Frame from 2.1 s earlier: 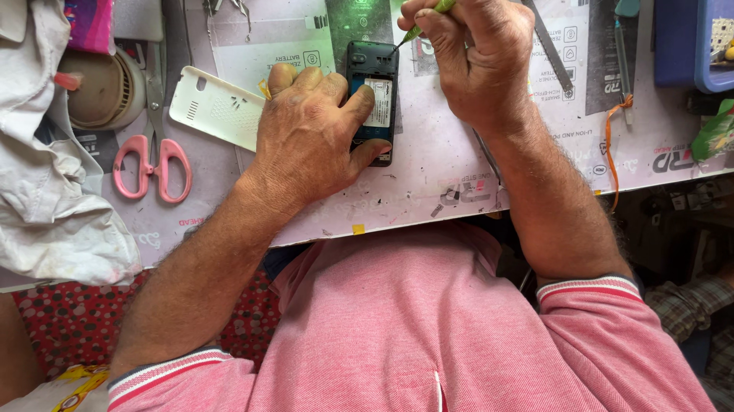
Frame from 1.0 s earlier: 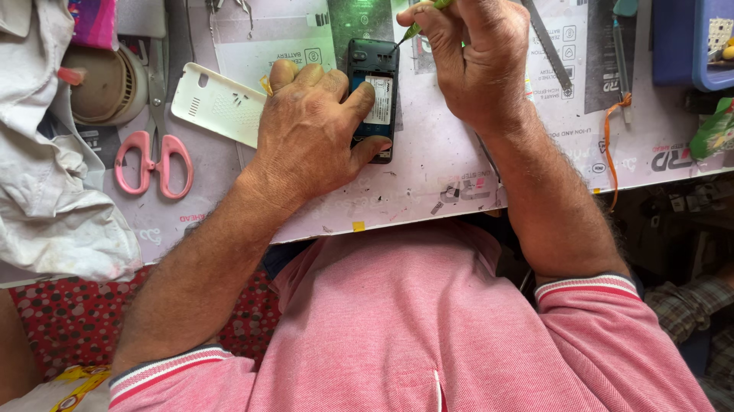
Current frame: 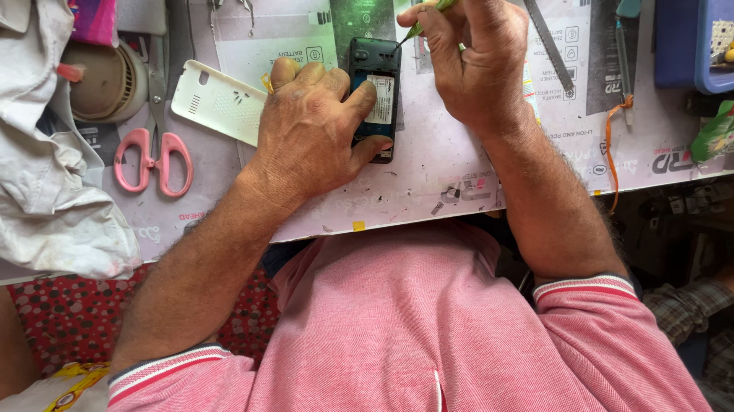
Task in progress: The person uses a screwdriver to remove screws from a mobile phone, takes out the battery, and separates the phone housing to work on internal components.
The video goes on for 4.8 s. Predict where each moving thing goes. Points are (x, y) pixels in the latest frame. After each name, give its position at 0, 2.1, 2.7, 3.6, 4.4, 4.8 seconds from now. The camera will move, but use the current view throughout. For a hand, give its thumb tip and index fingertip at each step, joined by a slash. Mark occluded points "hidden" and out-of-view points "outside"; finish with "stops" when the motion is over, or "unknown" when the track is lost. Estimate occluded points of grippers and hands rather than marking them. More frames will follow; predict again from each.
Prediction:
green precision screwdriver: (429, 15) hidden (243, 67) (239, 69) (244, 65) (245, 71)
black mobile phone with open back: (374, 100) (360, 103) hidden hidden (334, 133) (334, 133)
left hand: (387, 148)/(365, 106) (406, 169)/(388, 126) (398, 156)/(396, 134) (404, 156)/(398, 136) (243, 145)/(235, 140) (160, 94)/(158, 109)
right hand: (427, 7)/outside (283, 42)/(307, 32) (238, 86)/(228, 45) (233, 84)/(226, 60) (230, 90)/(235, 60) (232, 83)/(237, 65)

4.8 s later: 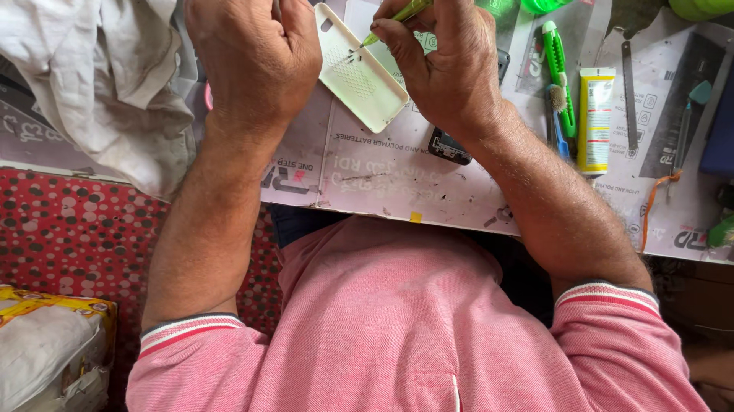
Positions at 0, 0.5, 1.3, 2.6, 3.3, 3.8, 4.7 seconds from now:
green precision screwdriver: (404, 14) (403, 14) (485, 19) (519, 46) (582, 70) (584, 71) (580, 137)
black mobile phone with open back: (466, 112) (466, 112) (466, 112) (466, 112) (477, 106) (474, 112) (437, 148)
left hand: outside/(274, 15) (302, 6)/(300, 13) (382, 76)/(385, 49) (401, 103)/(392, 56) (426, 163)/(444, 135) (425, 168)/(434, 147) (402, 195)/(405, 187)
right hand: (379, 21)/(403, 4) (381, 19)/(399, 5) (459, 26)/outside (501, 58)/(572, 14) (566, 60)/(619, 43) (564, 70)/(631, 44) (553, 132)/(601, 117)

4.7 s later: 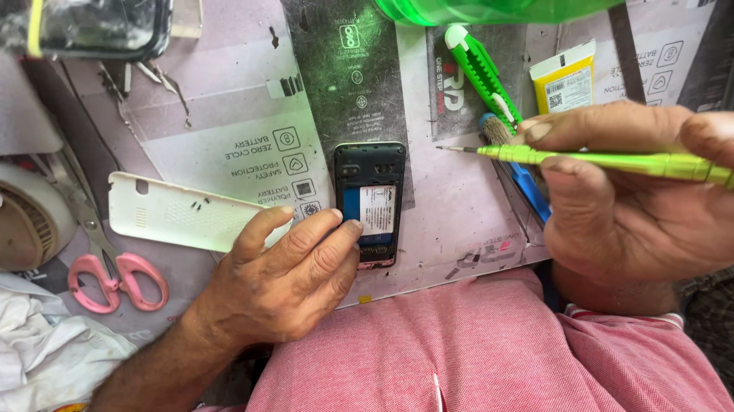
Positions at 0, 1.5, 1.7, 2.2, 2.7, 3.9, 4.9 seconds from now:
green precision screwdriver: (596, 161) (428, 195) (439, 213) (407, 219) (398, 199) (374, 206) (373, 210)
black mobile phone with open back: (369, 206) (378, 208) (376, 214) (370, 241) (369, 238) (367, 233) (374, 236)
left hand: (349, 267)/(349, 257) (368, 271)/(371, 254) (369, 273)/(371, 254) (369, 270)/(375, 250) (367, 267)/(374, 246) (368, 266)/(375, 243) (363, 261)/(371, 239)
right hand: (547, 152)/(643, 114) (426, 201)/(458, 190) (434, 210)/(489, 209) (415, 203)/(439, 227) (397, 185)/(409, 195) (372, 206)/(374, 208) (374, 216)/(366, 203)

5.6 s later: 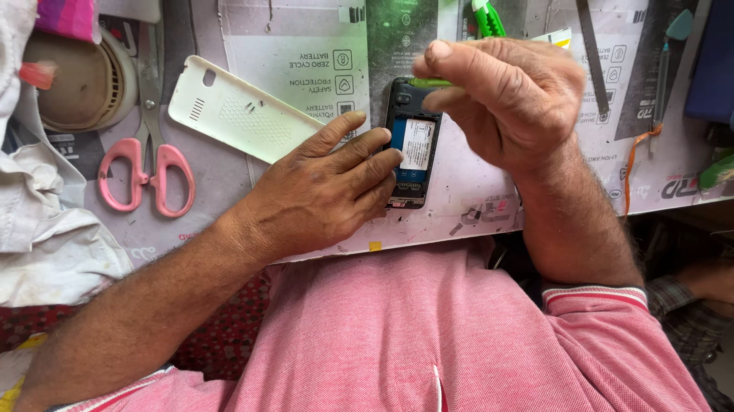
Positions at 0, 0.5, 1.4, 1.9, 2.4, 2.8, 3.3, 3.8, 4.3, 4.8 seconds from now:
green precision screwdriver: (434, 82) (434, 79) (433, 81) (448, 72) (447, 72) (456, 65) (473, 54) (479, 52) (481, 51) (328, 26)
black mobile phone with open back: (411, 143) (414, 142) (414, 142) (415, 140) (415, 143) (424, 141) (426, 141) (429, 138) (428, 145) (409, 147)
left hand: (379, 201)/(387, 179) (382, 201)/(388, 178) (380, 201)/(389, 175) (384, 201)/(389, 175) (384, 199)/(390, 173) (385, 200)/(394, 170) (385, 193)/(397, 162) (386, 186)/(398, 160) (389, 181)/(401, 161) (389, 212)/(372, 204)
right hand: (420, 90)/(432, 48) (422, 85)/(433, 43) (424, 85)/(429, 48) (428, 75)/(438, 39) (436, 74)/(443, 24) (444, 57)/(451, 18) (449, 55)/(465, 5) (446, 47)/outside (455, 48)/outside (328, 23)/outside

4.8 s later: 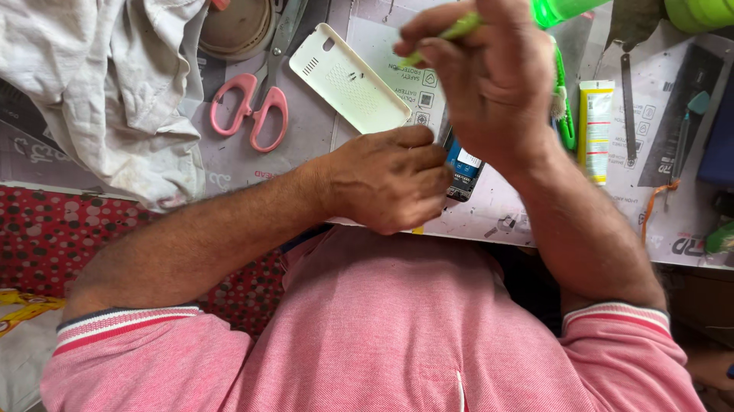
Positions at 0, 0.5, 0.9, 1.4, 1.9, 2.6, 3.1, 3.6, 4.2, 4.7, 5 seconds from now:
green precision screwdriver: (447, 34) (393, 27) (407, 32) (546, 67) (519, 75) (511, 87) (511, 88) (543, 190) (549, 202) (555, 174) (546, 173)
black mobile phone with open back: (468, 154) (468, 154) (468, 154) (468, 154) (468, 154) (468, 154) (468, 154) (461, 138) (460, 135) (458, 143) (459, 141)
left hand: (434, 200)/(423, 190) (422, 204)/(401, 202) (421, 206)/(404, 197) (435, 122)/(433, 93) (428, 117)/(421, 107) (423, 118)/(415, 117) (426, 115)/(412, 115) (412, 184)/(432, 156) (408, 178)/(424, 158) (404, 188)/(427, 166) (405, 187)/(427, 165)
right hand: (442, 37)/outside (380, 27)/(388, 18) (400, 30)/(410, 28) (554, 65)/(622, 2) (509, 79)/(565, 28) (495, 96)/(560, 41) (497, 96)/(561, 44) (525, 196)/(591, 159) (537, 209)/(603, 188) (544, 179)/(612, 156) (534, 180)/(600, 153)

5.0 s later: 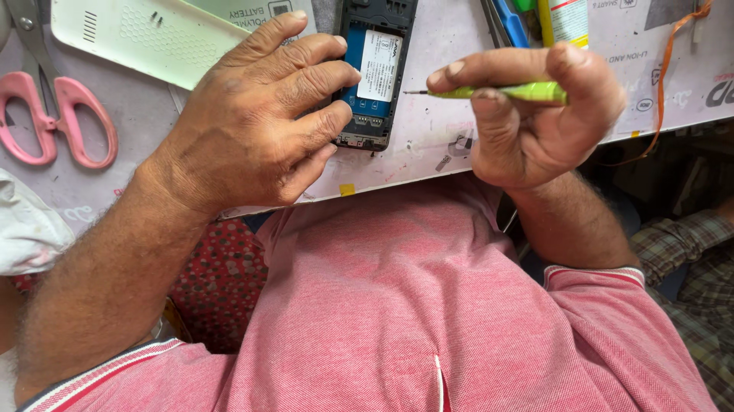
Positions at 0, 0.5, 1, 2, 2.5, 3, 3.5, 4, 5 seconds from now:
green precision screwdriver: (495, 93) (479, 100) (493, 87) (482, 84) (482, 86) (480, 85) (454, 98) (435, 106) (431, 103)
right hand: (486, 103)/(570, 42) (462, 108)/(530, 58) (485, 98)/(560, 34) (470, 92)/(533, 32) (471, 94)/(537, 33) (469, 93)/(533, 33) (428, 116)/(470, 57) (429, 126)/(457, 93) (422, 127)/(448, 87)

